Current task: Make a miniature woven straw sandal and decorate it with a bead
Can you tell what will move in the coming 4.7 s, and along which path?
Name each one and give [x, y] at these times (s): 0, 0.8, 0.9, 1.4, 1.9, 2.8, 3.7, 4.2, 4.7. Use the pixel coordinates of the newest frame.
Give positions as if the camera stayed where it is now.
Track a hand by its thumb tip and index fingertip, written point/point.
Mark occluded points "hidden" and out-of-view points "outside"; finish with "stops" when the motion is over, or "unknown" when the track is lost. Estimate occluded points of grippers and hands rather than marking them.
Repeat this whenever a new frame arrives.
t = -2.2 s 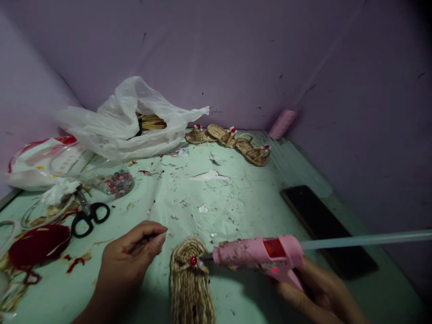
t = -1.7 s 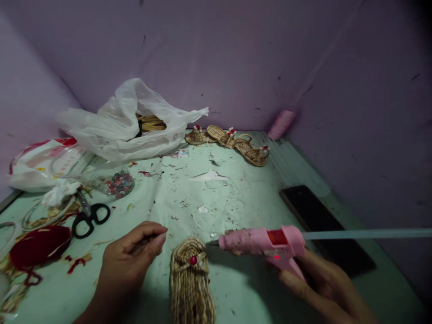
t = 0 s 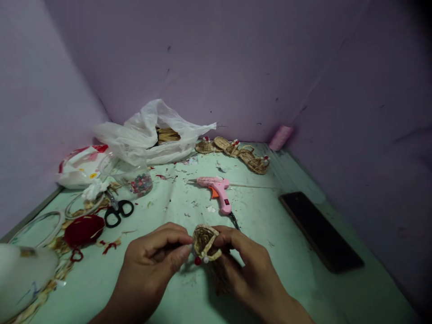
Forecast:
miniature woven straw sandal: [211, 257] [207, 254] [208, 255] [210, 255] [208, 264] [206, 276] stops
left hand: [188, 247]/[194, 250] [192, 260]/[195, 266] [192, 260]/[195, 265] [187, 250]/[182, 252] [196, 256]/[196, 242] [196, 251]/[199, 251] [194, 252]/[196, 252] [194, 251]/[196, 251] [181, 232]/[183, 225]
right hand: [222, 254]/[214, 252] [220, 256]/[208, 256] [220, 257]/[207, 255] [219, 253]/[210, 255] [211, 253]/[217, 246] [204, 232]/[207, 225] [204, 238]/[207, 226] [206, 240]/[207, 226] [230, 195]/[232, 206]

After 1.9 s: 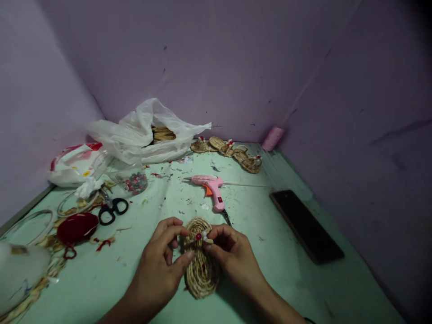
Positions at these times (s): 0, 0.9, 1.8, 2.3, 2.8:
miniature woven straw sandal: [200, 258] [199, 270] stops
left hand: [189, 250]/[189, 238] [189, 247]/[192, 246] [187, 248]/[189, 247] [188, 246]/[190, 247] [175, 228]/[177, 222]
right hand: [203, 247]/[209, 241] [197, 228]/[200, 221] [197, 234]/[200, 222] [199, 236]/[200, 223] [223, 193]/[225, 203]

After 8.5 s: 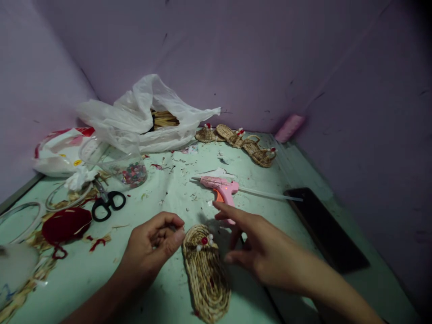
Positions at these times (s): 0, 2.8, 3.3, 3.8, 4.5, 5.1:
pink hot glue gun: [223, 188] hidden [240, 208] [236, 208] [222, 187] [228, 187]
left hand: [181, 230]/[180, 228] [175, 226]/[179, 232] [174, 227]/[178, 232] [175, 226]/[179, 231] [183, 236]/[188, 244] [193, 240]/[199, 251]

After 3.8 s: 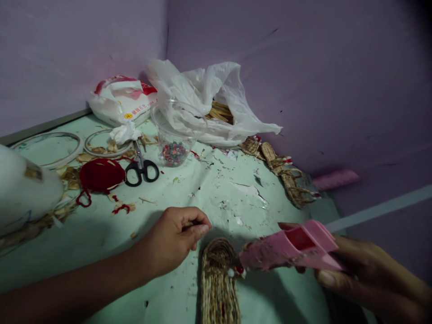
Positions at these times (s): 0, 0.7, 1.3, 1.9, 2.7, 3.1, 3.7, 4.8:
pink hot glue gun: [297, 249] [276, 214] [278, 217] [280, 218] [278, 217] [278, 218] [278, 206] [268, 203]
miniature woven straw sandal: [219, 285] [219, 285] [219, 285] [219, 285] [219, 285] [219, 285] [219, 285] [234, 282]
left hand: [208, 228]/[209, 235] [218, 245]/[220, 257] [225, 254]/[228, 270] [222, 247]/[219, 260] [224, 251]/[216, 253] [226, 250]/[216, 253] [216, 223]/[210, 239] [248, 320]/[236, 280]
right hand: [314, 275]/[288, 245] [279, 234]/[269, 235] [280, 235]/[270, 236] [283, 235]/[270, 236] [280, 236]/[268, 236] [281, 236]/[269, 237] [274, 229]/[271, 227] [253, 316]/[270, 293]

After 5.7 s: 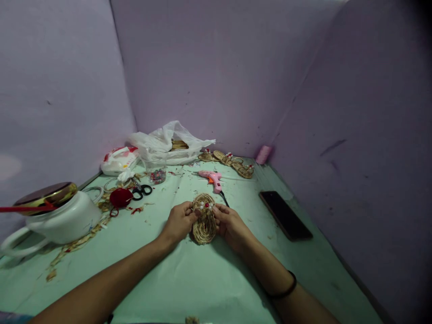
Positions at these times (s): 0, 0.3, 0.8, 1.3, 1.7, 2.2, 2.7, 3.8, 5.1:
miniature woven straw sandal: [203, 219] [204, 219] [200, 212] [193, 208] [192, 206] [171, 188] [165, 186] [154, 179] [160, 183]
left hand: [205, 210]/[201, 213] [202, 211]/[199, 216] [195, 205]/[195, 209] [191, 201]/[187, 205] [190, 201]/[188, 201] [168, 187]/[169, 189] [163, 184]/[167, 184] [151, 178]/[154, 177] [155, 181]/[157, 179]
right hand: [210, 208]/[209, 207] [210, 209]/[211, 208] [229, 200]/[233, 211] [237, 196]/[236, 194] [206, 225]/[203, 213] [315, 206]/[317, 215] [222, 206]/[216, 195] [174, 267]/[160, 266] [215, 200]/[219, 202]

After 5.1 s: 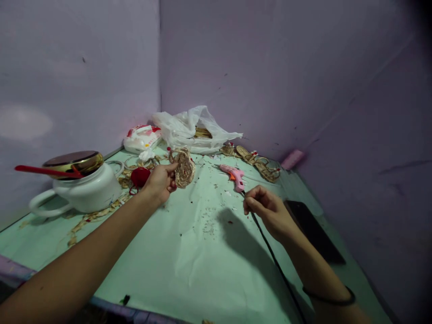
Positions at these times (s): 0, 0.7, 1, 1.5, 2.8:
miniature woven straw sandal: [183, 168] [187, 171] [188, 174] [187, 175] [219, 180]
left hand: [179, 165]/[181, 164] [182, 169]/[184, 171] [183, 171]/[183, 173] [185, 171]/[185, 175] [222, 187]/[221, 179]
right hand: [246, 200]/[250, 203] [216, 209]/[211, 212] [220, 216]/[214, 219] [214, 223]/[209, 224] [237, 201]/[235, 215]

